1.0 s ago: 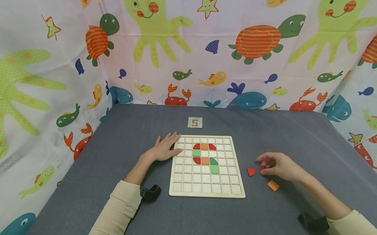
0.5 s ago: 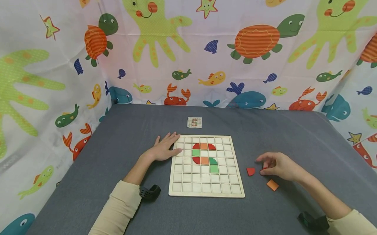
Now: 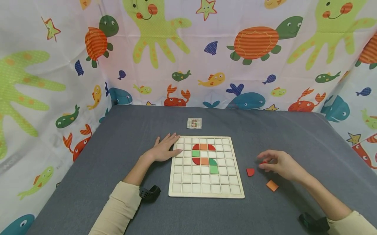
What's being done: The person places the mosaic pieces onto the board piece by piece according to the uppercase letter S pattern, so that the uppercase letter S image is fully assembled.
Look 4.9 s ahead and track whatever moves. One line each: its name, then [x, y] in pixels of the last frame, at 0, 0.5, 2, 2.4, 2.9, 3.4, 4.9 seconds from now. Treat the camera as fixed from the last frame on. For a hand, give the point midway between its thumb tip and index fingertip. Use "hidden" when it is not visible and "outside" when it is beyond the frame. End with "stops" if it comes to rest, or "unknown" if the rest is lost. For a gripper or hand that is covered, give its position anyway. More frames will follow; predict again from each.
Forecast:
red quarter-circle tile: [266, 162] [266, 160] [252, 165] [249, 165] [245, 167] [239, 169] [224, 175]
right hand: [258, 162] [260, 159] [250, 160] [247, 162] [242, 163] [236, 164] [223, 171]

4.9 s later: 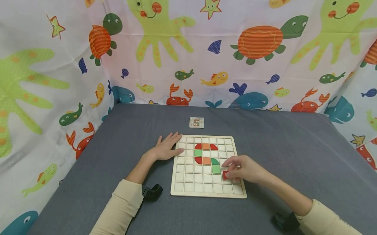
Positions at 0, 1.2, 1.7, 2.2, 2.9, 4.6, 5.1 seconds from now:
red quarter-circle tile: [226, 175] [221, 177] [221, 177] [218, 178] stops
right hand: [225, 171] [219, 174] [219, 171] [219, 172] [218, 170] [245, 150] [255, 152]

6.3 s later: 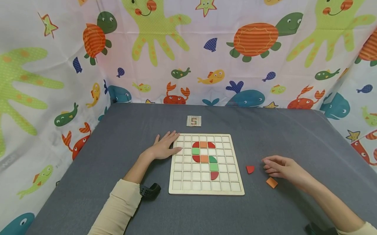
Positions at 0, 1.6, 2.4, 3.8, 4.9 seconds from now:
orange square tile: [272, 182] [271, 181] [270, 180] [248, 168] [225, 165]
right hand: [264, 160] [268, 177] [267, 176] [245, 164] [224, 161]

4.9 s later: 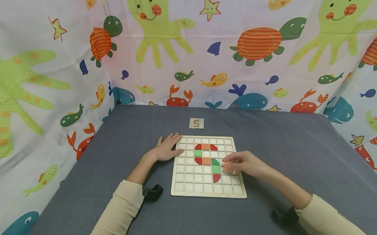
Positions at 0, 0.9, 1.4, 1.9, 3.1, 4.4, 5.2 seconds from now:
orange square tile: [228, 167] [217, 169] [211, 171] [209, 174] [208, 177] stops
right hand: [226, 164] [213, 166] [209, 170] [207, 173] [205, 173] [215, 157] [234, 150]

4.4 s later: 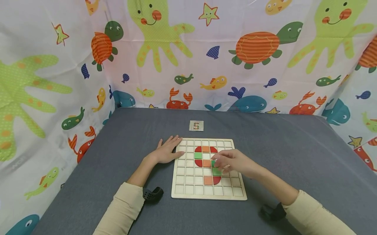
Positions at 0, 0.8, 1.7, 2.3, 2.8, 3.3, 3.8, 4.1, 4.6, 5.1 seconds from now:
red quarter-circle tile: [253, 174] [253, 174] [253, 174] [253, 174] [253, 175] [253, 175] [253, 175] [252, 171] [248, 167] [243, 167]
right hand: [215, 158] [234, 151] [247, 156] [249, 167] [251, 172] [249, 173] [250, 173] [249, 170] [245, 166] [240, 165]

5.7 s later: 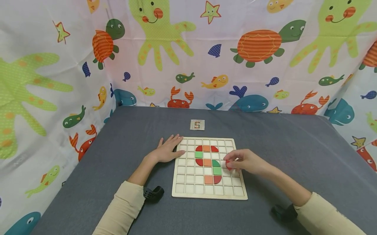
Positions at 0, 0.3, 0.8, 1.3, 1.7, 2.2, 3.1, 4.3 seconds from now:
red quarter-circle tile: [230, 164] [222, 165] [214, 167] [208, 169] [203, 173] [199, 176] stops
right hand: [227, 162] [220, 163] [212, 167] [205, 169] [200, 171] [197, 175] [198, 175] [189, 168]

